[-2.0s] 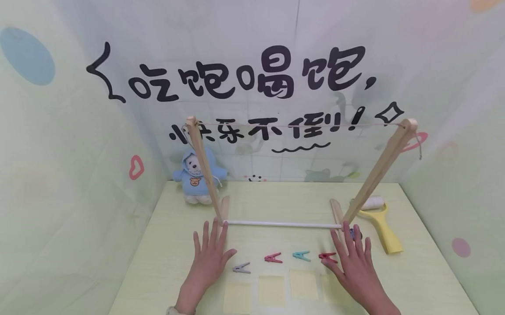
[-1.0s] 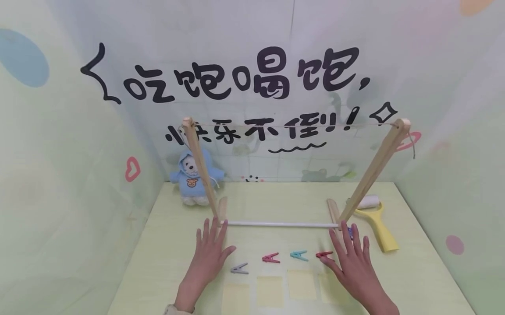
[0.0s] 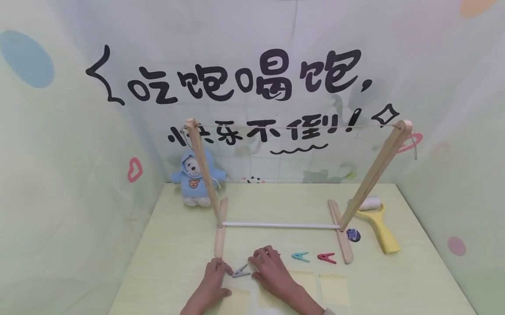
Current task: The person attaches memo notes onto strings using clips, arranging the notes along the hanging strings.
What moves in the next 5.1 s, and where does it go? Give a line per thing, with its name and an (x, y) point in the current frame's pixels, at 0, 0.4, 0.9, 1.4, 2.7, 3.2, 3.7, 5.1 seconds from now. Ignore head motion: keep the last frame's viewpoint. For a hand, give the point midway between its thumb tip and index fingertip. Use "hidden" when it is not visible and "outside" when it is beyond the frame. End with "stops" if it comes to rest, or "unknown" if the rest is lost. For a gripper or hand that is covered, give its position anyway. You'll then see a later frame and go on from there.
gray clothespin: (241, 272) (241, 273) (246, 267) (261, 245) (261, 117) (252, 121) (243, 126) (239, 128)
yellow memo note: (236, 302) (238, 301) (236, 298) (236, 279) (243, 149) (243, 146) (242, 145) (242, 142)
left hand: (234, 287) (230, 292) (225, 297) (229, 276) (229, 144) (229, 141) (227, 140) (235, 171)
right hand: (252, 270) (248, 274) (249, 267) (262, 245) (265, 110) (251, 115) (244, 124) (299, 198)

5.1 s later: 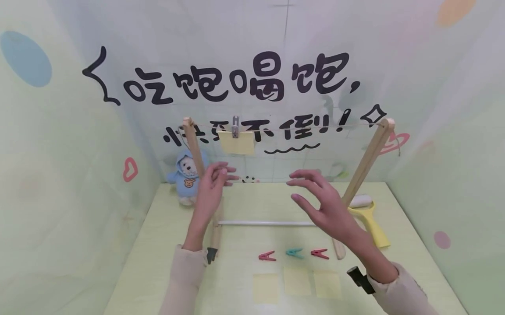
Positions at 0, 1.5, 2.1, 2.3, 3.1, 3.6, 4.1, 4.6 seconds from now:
red clothespin: (267, 256) (267, 256) (269, 257) (269, 256) (275, 248) (283, 226) (291, 169) (291, 124)
yellow memo note: (266, 288) (266, 282) (267, 278) (267, 277) (264, 275) (262, 243) (272, 182) (277, 153)
left hand: (229, 169) (259, 270) (257, 278) (256, 279) (258, 265) (252, 235) (259, 174) (264, 143)
right hand: (291, 194) (275, 257) (276, 258) (276, 257) (275, 247) (285, 227) (296, 165) (296, 115)

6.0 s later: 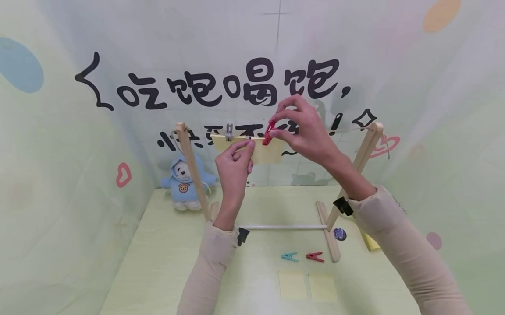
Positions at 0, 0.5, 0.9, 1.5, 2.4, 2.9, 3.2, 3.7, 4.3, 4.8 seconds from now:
yellow memo note: (293, 285) (293, 285) (293, 285) (293, 285) (293, 285) (293, 285) (293, 283) (290, 281) (289, 278) (288, 268)
left hand: (255, 141) (254, 142) (253, 145) (251, 154) (273, 236) (286, 273) (286, 277) (284, 279) (285, 278) (285, 270)
right hand: (272, 129) (274, 126) (301, 129) (337, 173) (325, 245) (308, 255) (301, 259) stops

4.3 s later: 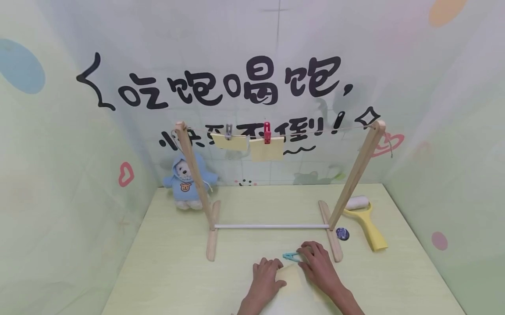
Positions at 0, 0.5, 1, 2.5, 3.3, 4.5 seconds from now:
teal clothespin: (291, 256) (293, 254) (302, 252) (318, 176) (308, 128) (303, 132)
yellow memo note: (289, 279) (287, 268) (288, 259) (293, 192) (303, 151) (302, 150)
left hand: (286, 278) (287, 270) (282, 264) (283, 193) (293, 151) (291, 151)
right hand: (300, 260) (302, 258) (301, 256) (324, 170) (313, 116) (306, 125)

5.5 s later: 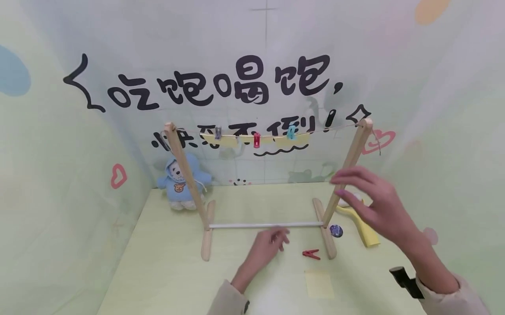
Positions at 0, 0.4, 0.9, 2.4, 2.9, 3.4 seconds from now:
red clothespin: (311, 254) (311, 254) (310, 254) (334, 190) (336, 127) (332, 122)
yellow memo note: (319, 283) (319, 283) (318, 286) (317, 225) (326, 159) (324, 147)
left hand: (290, 233) (309, 277) (310, 284) (308, 224) (318, 160) (317, 150)
right hand: (333, 192) (320, 248) (316, 259) (342, 190) (348, 123) (342, 115)

